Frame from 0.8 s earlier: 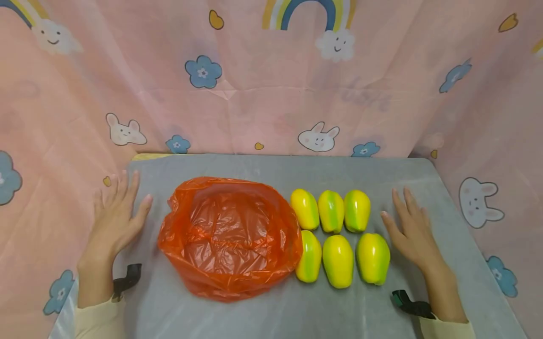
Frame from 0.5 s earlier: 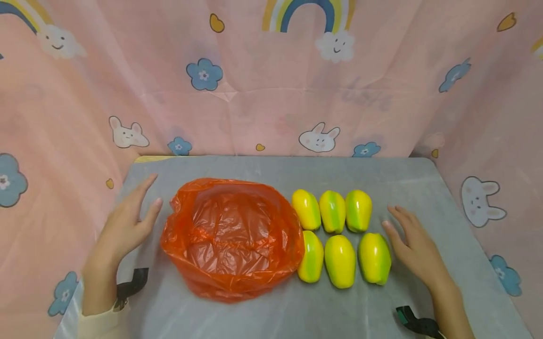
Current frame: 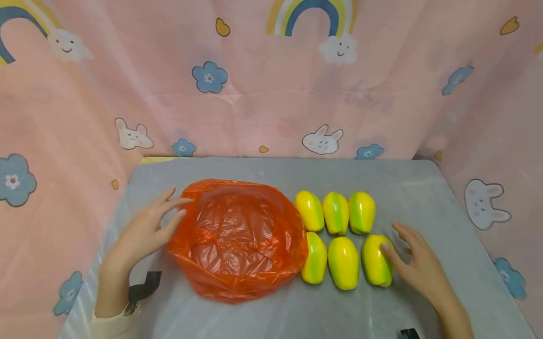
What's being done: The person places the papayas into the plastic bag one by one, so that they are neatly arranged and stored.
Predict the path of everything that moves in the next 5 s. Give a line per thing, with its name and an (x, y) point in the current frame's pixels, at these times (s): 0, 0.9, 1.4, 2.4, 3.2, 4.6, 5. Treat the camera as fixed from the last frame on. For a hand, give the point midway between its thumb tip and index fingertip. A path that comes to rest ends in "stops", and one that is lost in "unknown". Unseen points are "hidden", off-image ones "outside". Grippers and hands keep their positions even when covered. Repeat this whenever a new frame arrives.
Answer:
yellow-green papaya: (377, 260) (377, 259) (379, 257) (357, 230) (299, 218) (236, 214) (228, 214)
left hand: (198, 208) (201, 213) (202, 215) (198, 218) (196, 217) (201, 220) (202, 218)
right hand: (391, 233) (386, 247) (387, 246) (366, 223) (307, 211) (243, 206) (235, 205)

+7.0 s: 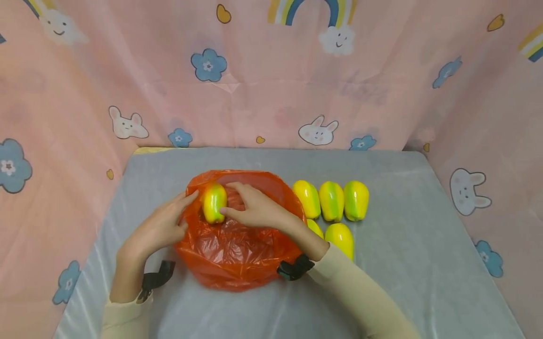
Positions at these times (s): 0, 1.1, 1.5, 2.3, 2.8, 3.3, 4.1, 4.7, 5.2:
right hand: (231, 197) (290, 203) (311, 209) (347, 219) (349, 224) (349, 228) (344, 235) (348, 232) (347, 227)

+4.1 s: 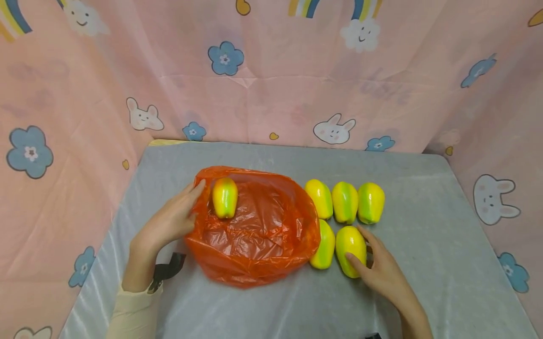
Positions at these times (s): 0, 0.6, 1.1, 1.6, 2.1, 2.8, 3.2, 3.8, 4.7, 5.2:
yellow-green papaya: (350, 251) (353, 247) (352, 241) (347, 232) (333, 219) (298, 203) (278, 199) (262, 200) (248, 193) (249, 194)
right hand: (356, 238) (361, 236) (360, 230) (357, 222) (342, 211) (308, 195) (288, 190) (270, 190) (256, 183) (259, 183)

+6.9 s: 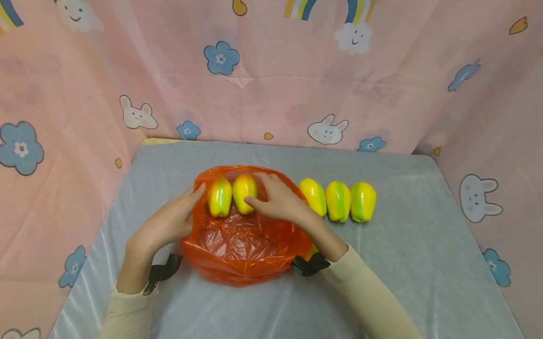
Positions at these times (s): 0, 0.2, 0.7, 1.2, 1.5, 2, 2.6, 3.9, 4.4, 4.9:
yellow-green papaya: (311, 250) (311, 250) (311, 250) (311, 250) (311, 250) (311, 250) (311, 250) (326, 239) (328, 243) (331, 241)
right hand: (257, 186) (260, 188) (276, 194) (285, 197) (296, 197) (317, 207) (326, 222) (329, 230) (334, 233) (340, 232)

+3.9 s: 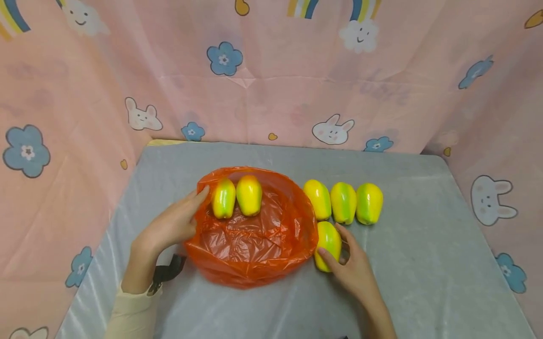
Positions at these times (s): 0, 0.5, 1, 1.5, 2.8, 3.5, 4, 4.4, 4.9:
yellow-green papaya: (327, 246) (331, 250) (335, 247) (337, 241) (320, 217) (296, 205) (281, 202) (272, 198) (269, 194)
right hand: (334, 233) (339, 235) (345, 235) (347, 229) (329, 208) (305, 197) (289, 193) (280, 189) (276, 184)

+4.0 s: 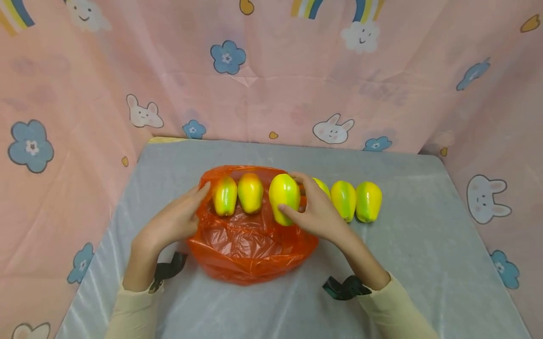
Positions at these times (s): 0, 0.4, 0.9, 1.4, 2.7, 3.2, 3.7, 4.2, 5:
yellow-green papaya: (284, 199) (275, 196) (271, 192) (273, 193) (273, 197) stops
right hand: (291, 191) (282, 187) (277, 182) (281, 183) (282, 187) (284, 189) (298, 185) (328, 183) (366, 182)

